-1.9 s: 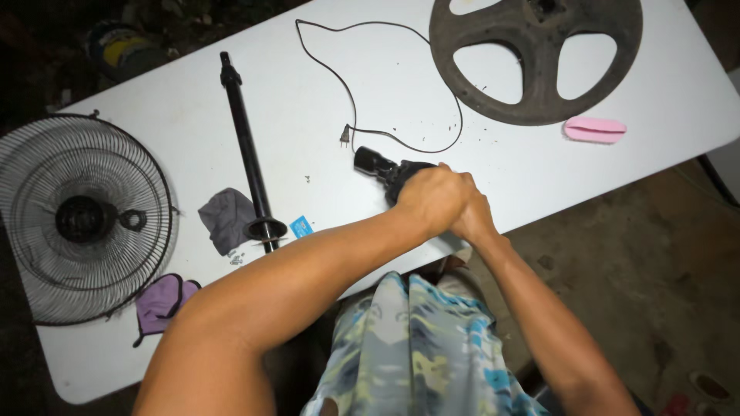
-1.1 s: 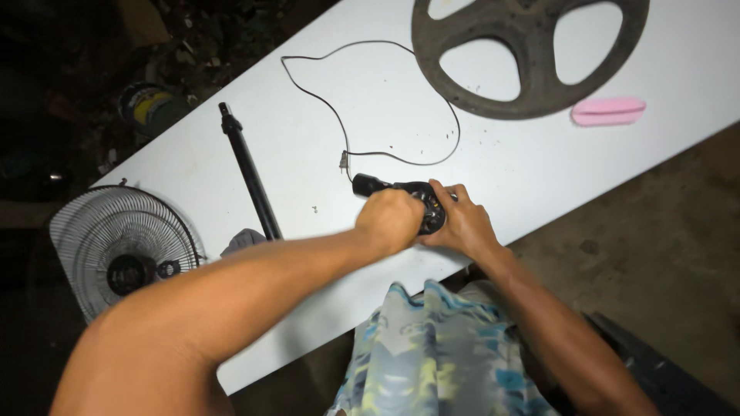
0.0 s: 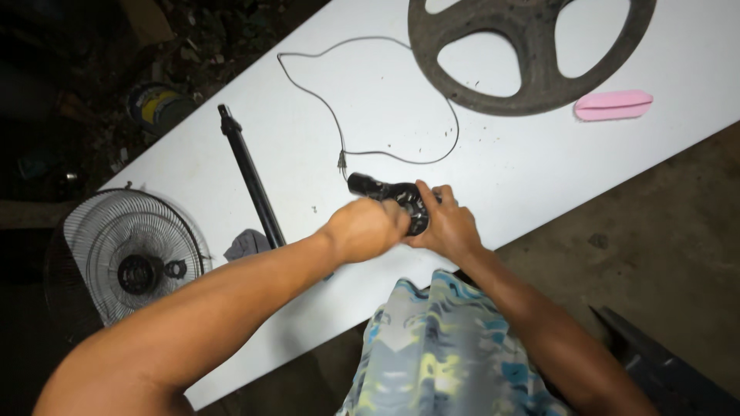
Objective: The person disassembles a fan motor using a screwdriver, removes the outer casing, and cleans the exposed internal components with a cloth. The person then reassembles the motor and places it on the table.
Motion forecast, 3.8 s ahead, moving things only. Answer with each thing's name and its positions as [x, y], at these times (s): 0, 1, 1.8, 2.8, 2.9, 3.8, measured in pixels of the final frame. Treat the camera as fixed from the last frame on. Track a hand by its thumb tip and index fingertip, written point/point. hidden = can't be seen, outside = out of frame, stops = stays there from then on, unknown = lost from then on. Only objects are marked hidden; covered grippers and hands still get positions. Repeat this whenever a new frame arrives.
black fan motor with power cord: [405, 206] [409, 207] [419, 207] [377, 198] [380, 197] [369, 193]
left hand: [388, 229]/[387, 220] [398, 208]/[380, 201] [406, 204]/[376, 187] [412, 205]/[392, 177] [423, 197]/[396, 183] [422, 207]/[405, 203]
right hand: [404, 247]/[422, 183] [404, 244]/[420, 178] [411, 243]/[422, 178] [420, 234]/[425, 178] [419, 239]/[435, 198] [416, 237]/[427, 179]

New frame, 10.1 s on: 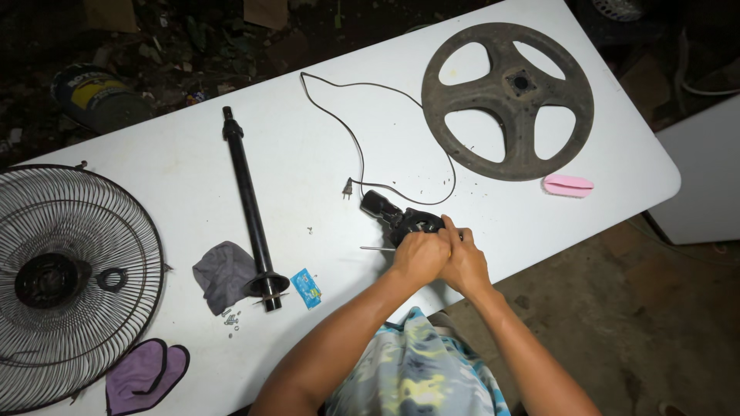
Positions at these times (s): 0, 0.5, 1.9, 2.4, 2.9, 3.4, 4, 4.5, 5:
orange-handled screwdriver: [404, 250] [406, 254] [371, 229] [397, 226] [397, 224] hidden hidden hidden hidden
left hand: [436, 255]/[436, 249] [444, 255]/[434, 253] [384, 219]/[375, 225] [407, 220]/[398, 219] [408, 221]/[397, 220] [407, 239]/[393, 237] [398, 245]/[396, 240] [401, 258]/[397, 260] [404, 250]/[398, 253]
right hand: [430, 258]/[445, 214] [432, 253]/[449, 213] [417, 269]/[436, 209] [419, 270]/[436, 210] [420, 270]/[437, 209] [420, 270]/[434, 212] [417, 268]/[433, 215] stops

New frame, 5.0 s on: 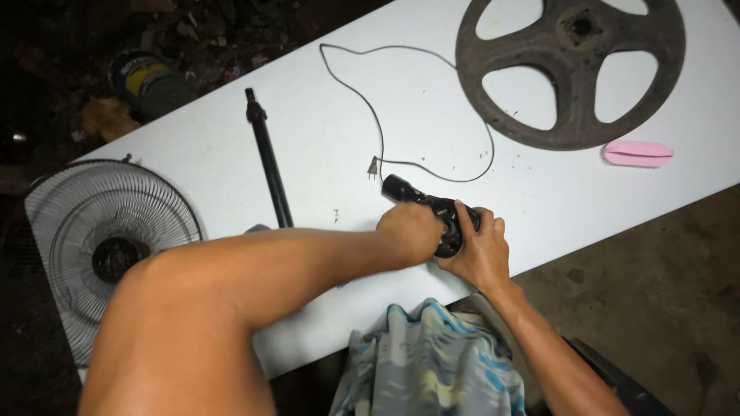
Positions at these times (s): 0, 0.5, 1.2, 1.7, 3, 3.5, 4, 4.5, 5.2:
left hand: [427, 239]/[422, 240] [415, 253]/[416, 253] [431, 243]/[417, 257] [422, 239]/[414, 235] [426, 238]/[410, 228] [414, 240]/[408, 232] [433, 227]/[409, 215] [434, 231]/[423, 210] [437, 227]/[414, 200]

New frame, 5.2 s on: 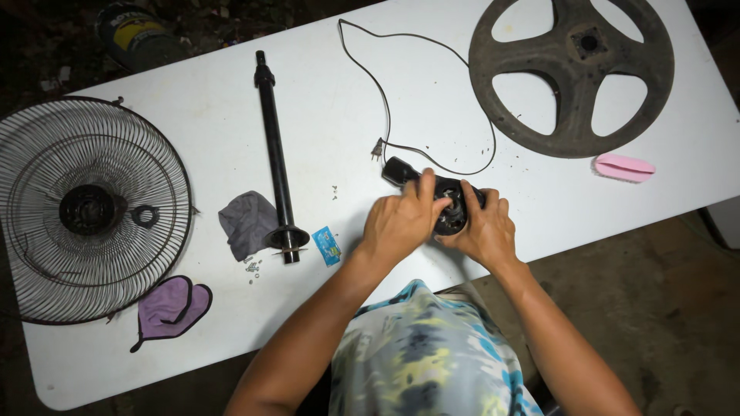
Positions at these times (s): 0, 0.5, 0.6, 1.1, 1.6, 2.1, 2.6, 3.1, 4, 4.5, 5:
orange-handled screwdriver: [434, 208] [428, 208] [428, 209] [427, 211] [426, 213] [411, 229] [397, 229] [399, 228] [385, 230] [368, 227] [353, 225]
left hand: [448, 202]/[428, 174] [445, 208]/[425, 180] [447, 206]/[430, 181] [455, 213]/[428, 191] [446, 211]/[422, 194] [443, 223]/[440, 213] [447, 223]/[437, 214] [448, 222]/[436, 211] [424, 205]/[416, 209] [344, 199]/[329, 196] [348, 200]/[330, 189]
right hand: [439, 239]/[464, 183] [441, 238]/[465, 183] [441, 236]/[464, 182] [445, 237]/[466, 182] [440, 238]/[466, 181] [445, 241]/[465, 181] [450, 235]/[465, 182] [450, 238]/[466, 181] [447, 244]/[468, 182] [458, 247]/[480, 182] [459, 244]/[482, 183]

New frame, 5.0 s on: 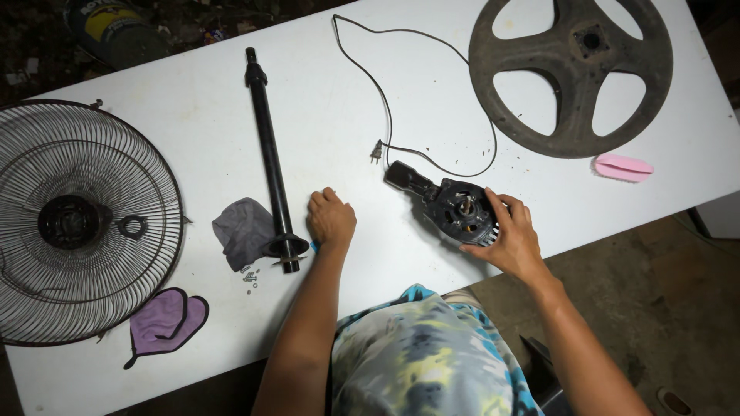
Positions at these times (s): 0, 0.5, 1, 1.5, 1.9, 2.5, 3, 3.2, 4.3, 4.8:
black fan motor with power cord: [459, 211] [449, 220] [473, 212] [499, 212] [498, 185] [508, 223] [491, 214] [491, 212] [505, 219] [498, 215]
orange-handled screwdriver: [354, 231] [339, 228] [339, 228] [339, 228] [339, 228] [339, 228] [339, 228] [351, 226] [553, 187] hidden
left hand: [348, 204]/[328, 194] [438, 243]/[417, 218] [448, 204]/[445, 209] [499, 221]/[474, 210] [527, 228]/[482, 161] [495, 259]/[505, 189] [446, 212]/[432, 179] [359, 198]/[342, 196] [545, 200]/[554, 168] [501, 224]/[516, 214]
right hand: [464, 252]/[488, 189] [485, 219]/[489, 210] [518, 196]/[492, 207] [530, 191]/[511, 193] [513, 192]/[499, 193] [531, 266]/[571, 191] [487, 251]/[525, 187] [488, 251]/[531, 185] [486, 248]/[520, 183] [486, 250]/[519, 183]

